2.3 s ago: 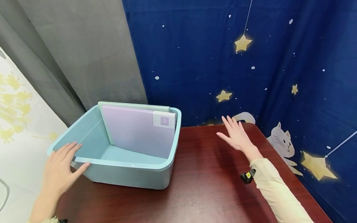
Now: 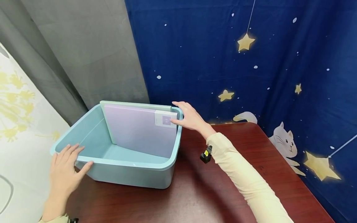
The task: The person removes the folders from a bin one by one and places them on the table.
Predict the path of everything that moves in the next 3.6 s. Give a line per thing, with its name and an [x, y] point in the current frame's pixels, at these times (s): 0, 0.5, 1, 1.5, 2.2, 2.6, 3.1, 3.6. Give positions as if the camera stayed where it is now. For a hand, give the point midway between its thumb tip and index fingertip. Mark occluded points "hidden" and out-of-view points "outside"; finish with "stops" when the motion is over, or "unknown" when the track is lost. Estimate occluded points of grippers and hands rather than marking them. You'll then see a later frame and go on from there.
purple folder: [141, 131] [141, 131] [141, 131] [141, 130] [141, 131] [142, 128] [140, 124] [140, 110]
right hand: [168, 112] [163, 111] [159, 114] [158, 116] [158, 117] [161, 113] [163, 110] [169, 102]

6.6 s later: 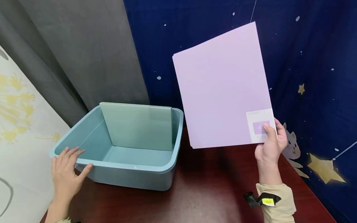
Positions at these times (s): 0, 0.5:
purple folder: [223, 92] [231, 102]
right hand: [265, 120] [268, 127]

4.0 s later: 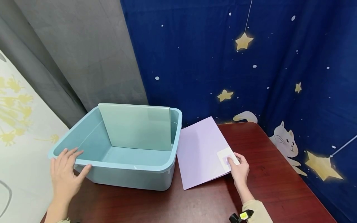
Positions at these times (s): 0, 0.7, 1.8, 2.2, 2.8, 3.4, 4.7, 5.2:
right hand: [228, 156] [228, 160] [229, 159] [226, 155] [220, 141] [213, 128] [186, 103] [180, 99]

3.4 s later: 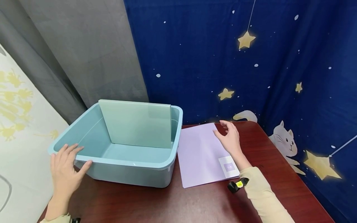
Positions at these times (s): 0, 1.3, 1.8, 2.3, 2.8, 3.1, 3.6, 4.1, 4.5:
right hand: [214, 126] [188, 101] [181, 98] [173, 101] [168, 101] [165, 102] [161, 103] [158, 108] [156, 110]

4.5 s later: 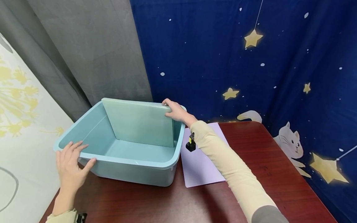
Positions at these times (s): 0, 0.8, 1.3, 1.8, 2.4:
pale green folder: [141, 123] [143, 124] [143, 116] [142, 107] [149, 87]
right hand: [160, 109] [161, 103] [167, 96] [176, 89] [193, 81]

